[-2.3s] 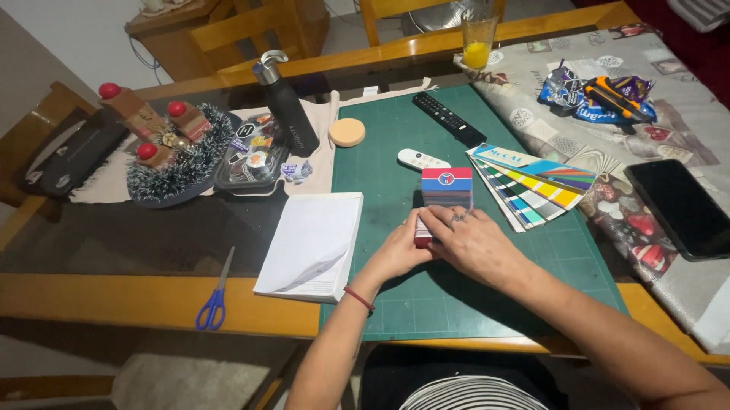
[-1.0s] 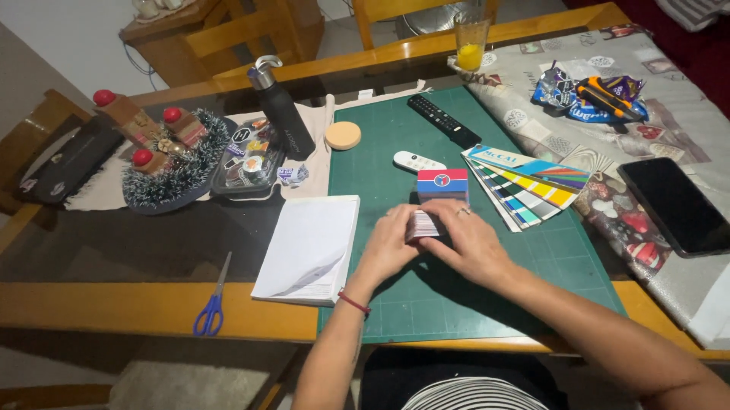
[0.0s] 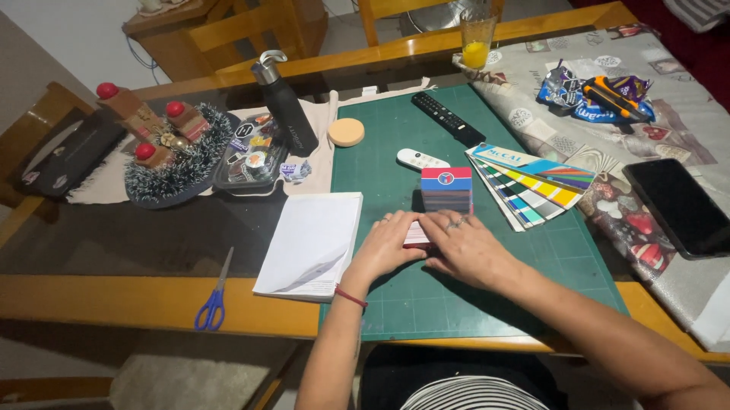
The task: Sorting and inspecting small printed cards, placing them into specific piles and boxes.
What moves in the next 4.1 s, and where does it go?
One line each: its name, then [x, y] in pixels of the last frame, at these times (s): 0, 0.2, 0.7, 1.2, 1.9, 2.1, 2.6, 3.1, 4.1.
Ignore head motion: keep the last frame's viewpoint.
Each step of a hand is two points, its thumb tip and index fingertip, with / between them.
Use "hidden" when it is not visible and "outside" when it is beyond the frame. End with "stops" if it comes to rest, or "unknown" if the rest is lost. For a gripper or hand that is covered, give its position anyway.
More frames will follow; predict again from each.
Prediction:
stack of red and blue printed cards: [419, 235] [419, 235] [417, 237] [421, 226] [435, 228] [435, 228] [425, 224] [428, 232] [432, 224]
left hand: [426, 258]/[422, 221] [427, 257]/[422, 219] [424, 257]/[422, 227] [428, 248]/[417, 206] [441, 239]/[445, 205] [442, 243]/[444, 206] [430, 234]/[424, 204] [428, 247]/[430, 217] [438, 244]/[426, 214]
right hand: [428, 262]/[420, 220] [428, 269]/[422, 218] [428, 258]/[420, 221] [435, 250]/[434, 214] [435, 251]/[441, 221] [437, 252]/[441, 221] [435, 242]/[435, 216] [438, 249]/[434, 219] [433, 234]/[433, 191]

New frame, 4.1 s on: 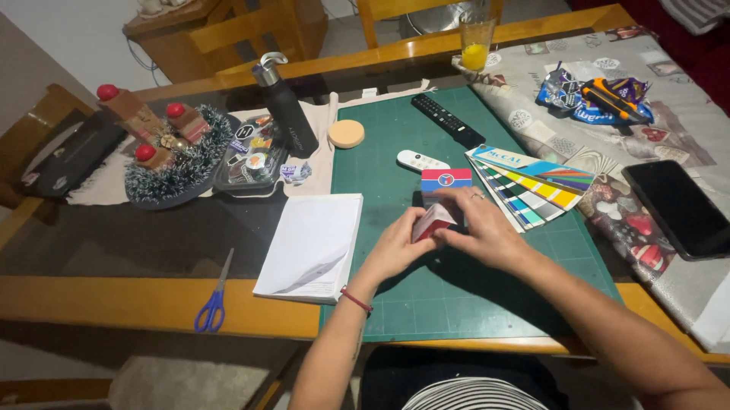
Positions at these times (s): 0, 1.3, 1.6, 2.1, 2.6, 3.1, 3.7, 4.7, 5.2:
stack of red and blue printed cards: [432, 224] [422, 234] [425, 233] [422, 228] [424, 232] [423, 236] [425, 236] [428, 236] [430, 232]
left hand: [438, 245]/[427, 215] [429, 258]/[420, 217] [431, 255]/[426, 216] [427, 252]/[425, 216] [423, 253]/[425, 210] [428, 255]/[421, 226] [430, 255]/[423, 228] [432, 257]/[425, 227] [436, 257]/[425, 223]
right hand: [434, 235]/[433, 192] [423, 247]/[417, 211] [427, 247]/[419, 212] [429, 243]/[422, 206] [440, 247]/[439, 224] [433, 253]/[428, 217] [438, 252]/[432, 220] [444, 254]/[449, 234] [429, 247]/[425, 214]

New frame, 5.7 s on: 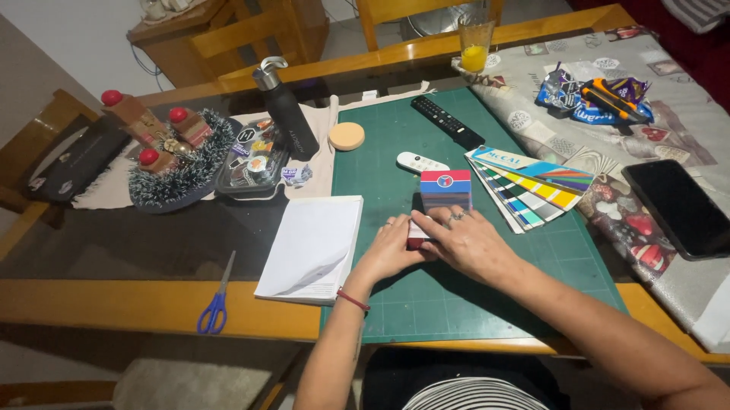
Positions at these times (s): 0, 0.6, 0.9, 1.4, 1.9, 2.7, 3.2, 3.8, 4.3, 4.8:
stack of red and blue printed cards: [419, 233] [424, 233] [427, 237] [426, 237] [417, 220] [423, 242] [423, 244] stops
left hand: [431, 261]/[420, 225] [424, 254]/[423, 222] [426, 257]/[425, 226] [428, 259]/[426, 227] [429, 237]/[424, 191] [441, 236]/[441, 220] [439, 231]/[440, 220] [438, 221]/[442, 215] [439, 217]/[444, 216] [443, 227]/[448, 218]
right hand: [425, 245]/[412, 213] [441, 248]/[449, 234] [443, 251]/[452, 239] [444, 256]/[452, 236] [421, 244]/[420, 233] [420, 274]/[407, 212] [428, 275]/[412, 209] [420, 274]/[412, 213] [426, 274]/[408, 214] [421, 274]/[408, 219]

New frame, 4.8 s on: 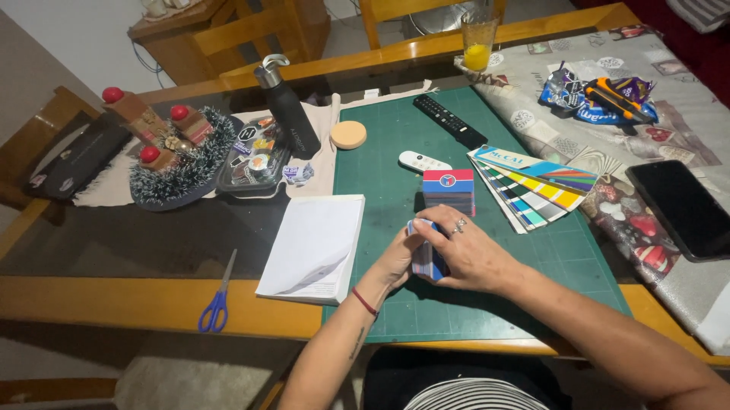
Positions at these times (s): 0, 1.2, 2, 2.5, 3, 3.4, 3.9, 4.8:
stack of red and blue printed cards: [425, 251] [430, 241] [424, 256] [432, 245] [431, 245] [431, 245] [433, 246] [424, 231]
left hand: [446, 228]/[451, 219] [453, 254]/[456, 232] [451, 246]/[454, 226] [451, 244]/[453, 227] [451, 243]/[453, 228] [452, 244]/[454, 224] [449, 244]/[450, 221] [431, 248]/[432, 210]
right hand: [423, 276]/[410, 220] [428, 269]/[419, 214] [422, 280]/[408, 229] [428, 273]/[416, 221] [427, 274]/[415, 223] [422, 273]/[411, 228] [425, 270]/[412, 228] [425, 257]/[418, 206]

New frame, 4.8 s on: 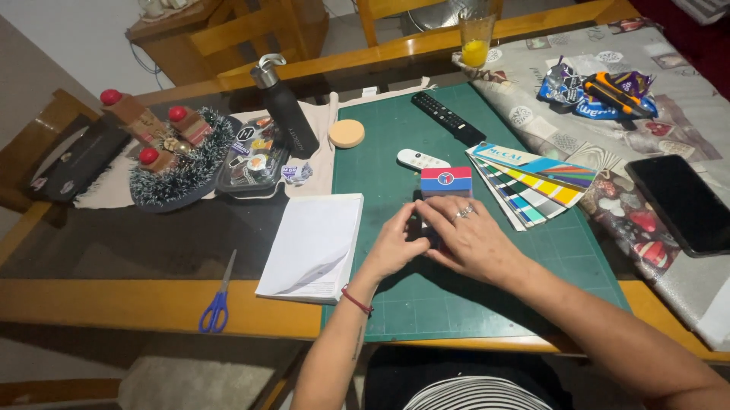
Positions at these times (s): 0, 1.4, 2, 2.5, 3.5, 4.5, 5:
stack of red and blue printed cards: [424, 228] [426, 231] [438, 239] [435, 240] [424, 225] [430, 247] [429, 250]
left hand: [431, 245]/[432, 207] [429, 253]/[427, 215] [442, 251]/[439, 209] [444, 252]/[443, 208] [439, 244]/[428, 189] [425, 224]/[436, 216] [425, 223]/[434, 214]
right hand: [425, 254]/[417, 204] [419, 259]/[422, 203] [436, 228]/[426, 203] [433, 232]/[423, 204] [427, 228]/[421, 224] [432, 263]/[432, 231] [434, 266]/[427, 229]

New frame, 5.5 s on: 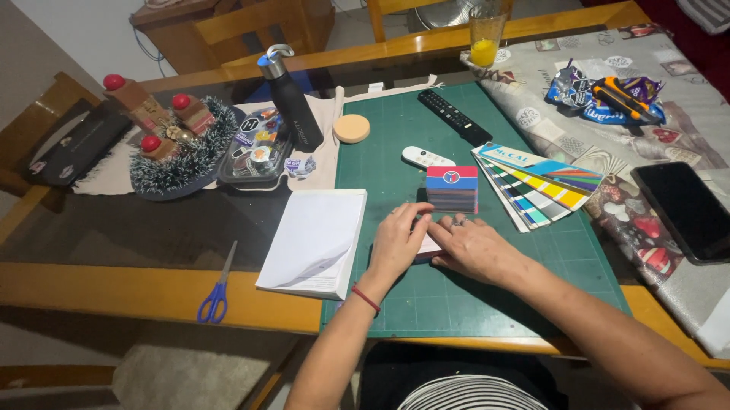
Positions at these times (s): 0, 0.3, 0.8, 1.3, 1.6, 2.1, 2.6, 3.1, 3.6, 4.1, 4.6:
stack of red and blue printed cards: [429, 246] [428, 246] [430, 225] [429, 221] [434, 223] [434, 223] [427, 222] [426, 230] [429, 220] [434, 230] [431, 233]
left hand: [428, 217]/[433, 207] [426, 216]/[430, 205] [419, 205]/[421, 193] [448, 233]/[432, 203] [452, 238]/[435, 204] [455, 238]/[429, 191] [441, 242]/[431, 198] [447, 245]/[430, 197] [437, 241]/[428, 204] [434, 250]/[436, 215] [434, 252]/[434, 216]
right hand: [434, 261]/[432, 229] [433, 263]/[430, 226] [426, 243]/[432, 212] [432, 239]/[431, 209] [435, 247]/[432, 207] [431, 251]/[430, 194] [436, 248]/[418, 203] [421, 253]/[415, 211] [444, 233]/[441, 199] [448, 245]/[450, 222] [450, 250]/[441, 209]

